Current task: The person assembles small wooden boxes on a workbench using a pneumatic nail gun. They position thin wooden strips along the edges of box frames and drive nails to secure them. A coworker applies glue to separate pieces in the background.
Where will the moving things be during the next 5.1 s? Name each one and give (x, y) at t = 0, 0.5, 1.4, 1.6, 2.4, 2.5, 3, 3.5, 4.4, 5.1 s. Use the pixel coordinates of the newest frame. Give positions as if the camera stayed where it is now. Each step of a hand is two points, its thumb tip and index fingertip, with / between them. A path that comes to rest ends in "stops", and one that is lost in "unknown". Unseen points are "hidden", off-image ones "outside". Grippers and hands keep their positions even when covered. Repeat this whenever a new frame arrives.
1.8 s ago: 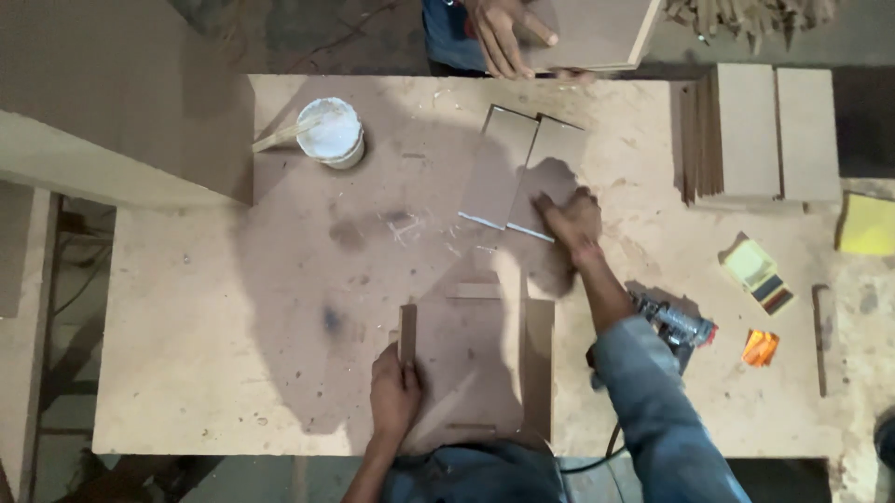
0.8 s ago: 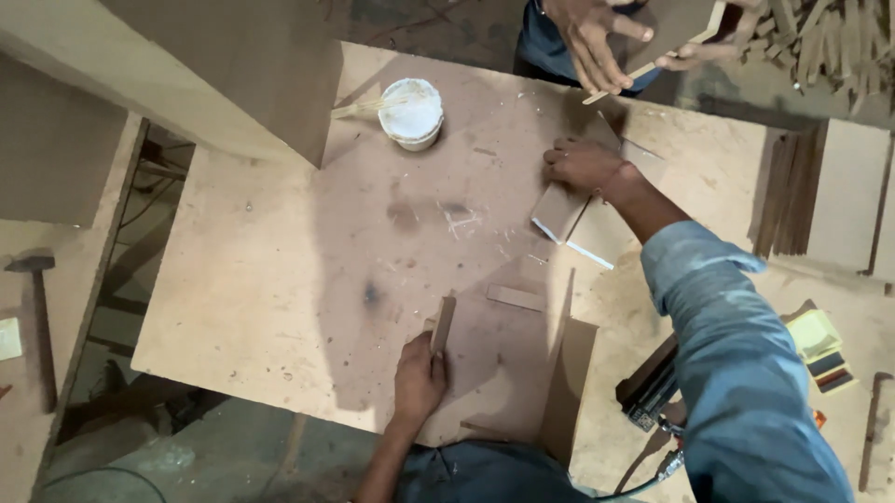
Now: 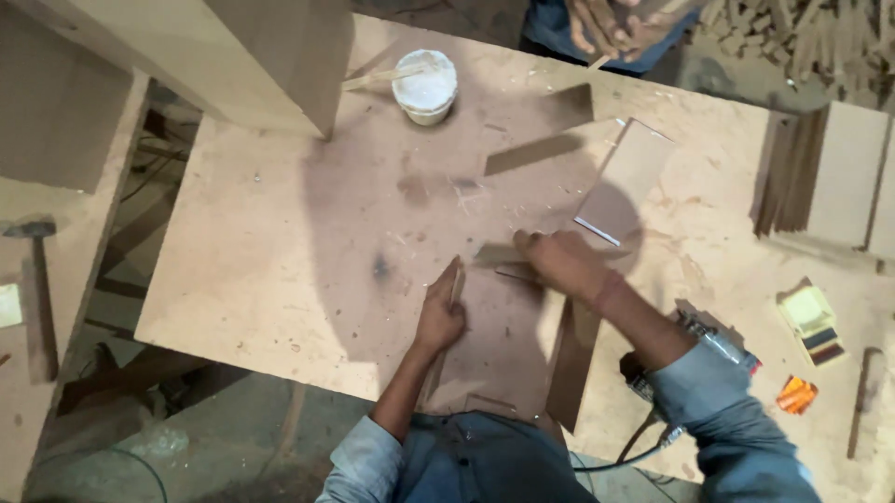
MDF side panel: (573, 356) (573, 356) (565, 368) (563, 359) (566, 369) (566, 370) (570, 368) (570, 366) (539, 388) (539, 388)
MDF panel with glued ends: (538, 258) (527, 279) (513, 282) (517, 283) (514, 287) (515, 288) (515, 288) (516, 286) (505, 293) (505, 293)
MDF panel with glued ends: (538, 131) (538, 131) (538, 131) (538, 131) (538, 131) (538, 131) (538, 131) (538, 131) (512, 122) (606, 346)
left hand: (453, 306)/(457, 259) (455, 310)/(457, 261) (449, 307)/(453, 262) (449, 309)/(453, 264) (450, 307)/(452, 263) (451, 308)/(452, 263) (453, 308)/(459, 262) (453, 305)/(460, 260) (371, 327)/(358, 307) (377, 313)/(385, 291)
right hand: (539, 262)/(529, 244) (509, 281)/(506, 271) (578, 335)/(591, 297) (578, 329)/(591, 289) (582, 338)/(584, 298) (581, 336)/(583, 296) (579, 332)/(585, 294) (575, 329)/(579, 293) (521, 142)/(504, 93) (621, 376)/(633, 327)

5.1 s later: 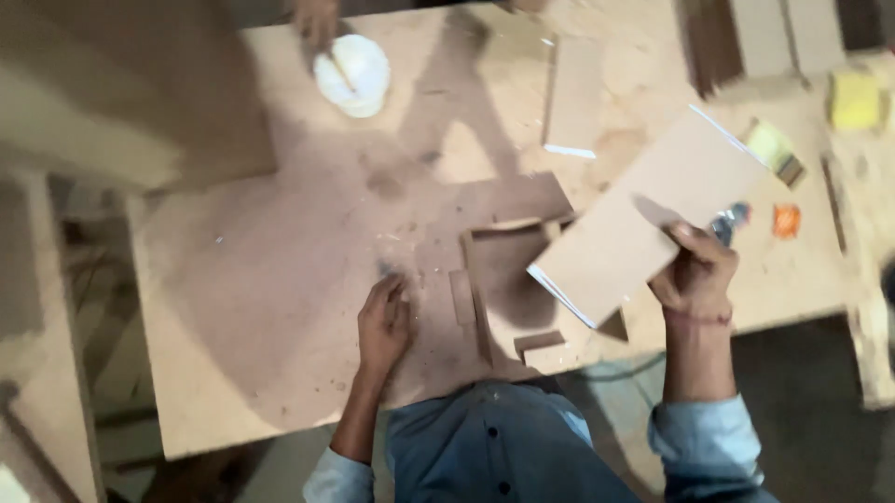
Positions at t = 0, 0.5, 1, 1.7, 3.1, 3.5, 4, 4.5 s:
pneumatic nail gun: (727, 224) (727, 224) (727, 224) (727, 224) (727, 224) (727, 224) (727, 224) (829, 251)
MDF side panel: (475, 296) (463, 311) (465, 311) (459, 320) (486, 293) stops
MDF side panel: (562, 231) (562, 231) (562, 231) (562, 231) (640, 273) (625, 259) stops
MDF panel with glued ends: (647, 217) (555, 411) (560, 386) (546, 384) (624, 368) (625, 361) (633, 362) (649, 365)
left hand: (402, 302)/(399, 278) (460, 401)/(483, 347) (476, 417)/(488, 372) (476, 409)/(485, 379) (687, 360)/(680, 308) (679, 346)/(680, 304) (671, 346)/(679, 306) (671, 347)/(675, 306)
right hand: (664, 241)/(652, 191) (570, 411)/(564, 410) (566, 384)/(561, 380) (554, 374)/(560, 382) (670, 348)/(667, 338) (662, 336)/(655, 327) (669, 338)/(660, 328) (761, 251)/(772, 244)

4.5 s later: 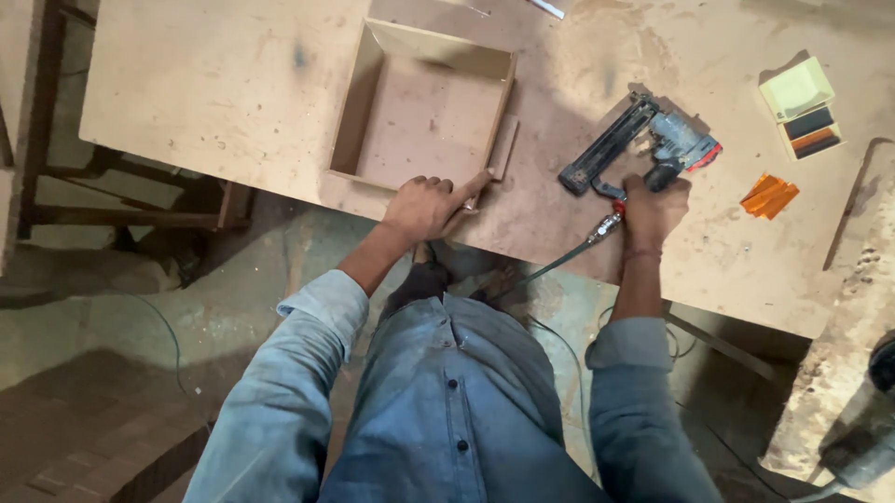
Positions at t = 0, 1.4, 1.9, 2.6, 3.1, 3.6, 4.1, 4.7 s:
pneumatic nail gun: (643, 149) (525, 248) (528, 251) (529, 249) (529, 253) (534, 250) (516, 265) (506, 262)
left hand: (464, 210)/(486, 167) (469, 208)/(490, 164) (474, 207)/(489, 161) (474, 206)/(488, 159) (473, 181)/(471, 129) (471, 178)/(458, 128) (462, 243)/(462, 250) (474, 254)/(466, 249)
right hand: (634, 176)/(655, 179) (527, 261)/(522, 247) (528, 268)/(531, 257) (527, 268)/(530, 255) (526, 273)/(522, 248) (533, 270)/(531, 248) (497, 294)/(520, 243) (486, 313)/(499, 260)

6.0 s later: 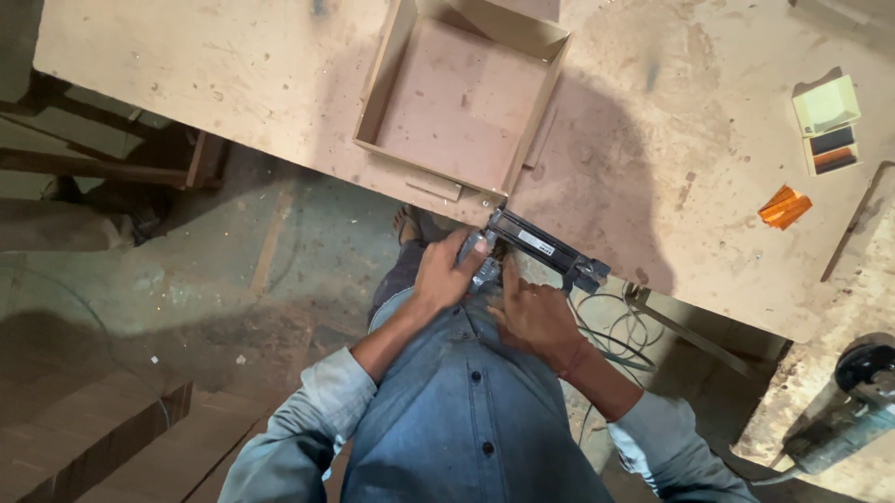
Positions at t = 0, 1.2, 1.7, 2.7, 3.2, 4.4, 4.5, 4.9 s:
pneumatic nail gun: (529, 254) (604, 193) (589, 142) (574, 114) (583, 114) (597, 54) (600, 35) (604, 9)
MDF side panel: (537, 116) (537, 116) (530, 118) (542, 105) (549, 93) (535, 108) (537, 105) (540, 100)
MDF panel with glued ends: (489, 22) (489, 22) (472, 19) (482, 23) (497, 9) (480, 24) stops
MDF panel with glued ends: (431, 168) (432, 195) (419, 179) stops
left hand: (483, 244)/(476, 229) (482, 135)/(474, 131) (554, 58)/(534, 60) (535, 70)/(531, 72) (544, 71)/(517, 36) (556, 75)/(528, 52) (557, 77)/(528, 45) (562, 73)/(533, 31)
right hand: (491, 312)/(512, 253) (604, 203)/(612, 201) (595, 154)/(586, 148) (584, 129)/(575, 122) (589, 127)/(582, 123) (611, 58)/(601, 62) (612, 34)/(602, 37) (619, 8)/(609, 19)

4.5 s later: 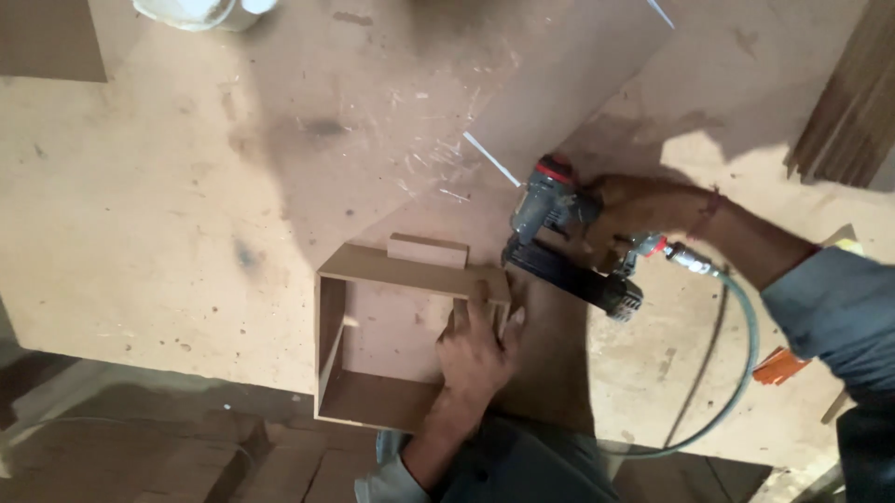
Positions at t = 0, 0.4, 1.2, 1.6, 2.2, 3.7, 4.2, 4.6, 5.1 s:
pneumatic nail gun: (573, 235) (569, 227) (575, 237) (590, 250) (592, 250) (512, 133) (422, 128) (416, 125) (426, 127)
MDF side panel: (330, 342) (330, 342) (330, 342) (330, 342) (330, 342) (379, 242) (375, 263) (381, 263) (396, 260)
MDF side panel: (495, 356) (497, 359) (500, 364) (504, 359) (504, 361) (511, 286) stops
MDF panel with glued ends: (413, 274) (420, 276) (425, 280) (429, 276) (431, 276) (488, 230) stops
left hand: (518, 314)/(478, 276) (521, 317)/(479, 271) (523, 320)/(479, 273) (526, 323)/(482, 273) (525, 322)/(481, 271) (362, 208)/(339, 183) (355, 190)/(354, 185) (361, 191)/(361, 188) (372, 199)/(350, 185)
right hand: (585, 246)/(579, 226) (585, 240)/(579, 230) (593, 245)/(581, 222) (613, 261)/(604, 240) (610, 260)/(594, 225) (516, 139)/(543, 143) (430, 125)/(434, 120) (423, 125)/(434, 113) (436, 126)/(435, 119)

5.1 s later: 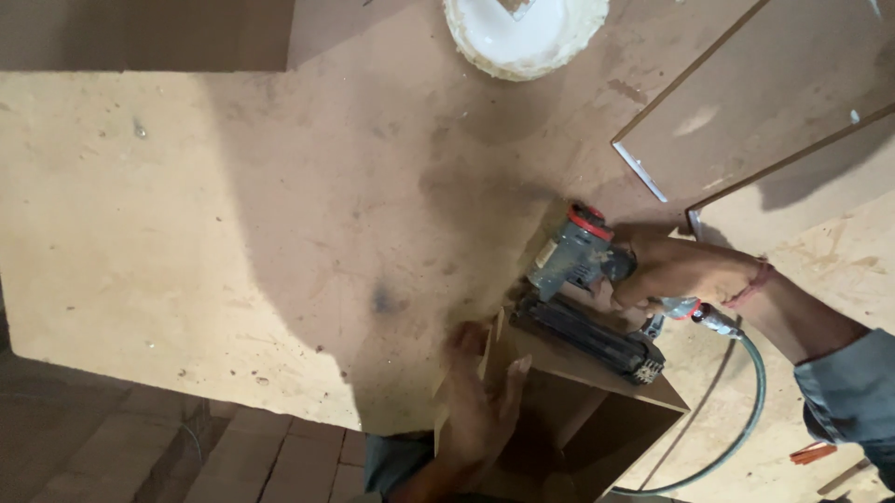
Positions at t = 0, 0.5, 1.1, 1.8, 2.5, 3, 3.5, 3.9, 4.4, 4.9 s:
pneumatic nail gun: (592, 293) (603, 299) (620, 318) (449, 462) (340, 386) (341, 387) (340, 386) (328, 399) (317, 416) outside
MDF side panel: (480, 391) (479, 387) (467, 383) (364, 448) stops
left hand: (518, 359)/(485, 330) (491, 358)/(455, 315) (487, 354)/(466, 309) (385, 404)/(378, 375) (294, 346)/(323, 340) (301, 342)/(332, 337) (299, 334)/(327, 335) (293, 337)/(322, 345) (284, 337)/(292, 345) (310, 494)/(331, 475)
right hand: (614, 306)/(598, 285) (639, 316)/(621, 309) (652, 367)/(600, 314) outside/(447, 434) (270, 399)/(343, 378) (274, 401)/(358, 378) (261, 396)/(357, 377) (249, 415)/(349, 385) (235, 436)/(340, 414) outside

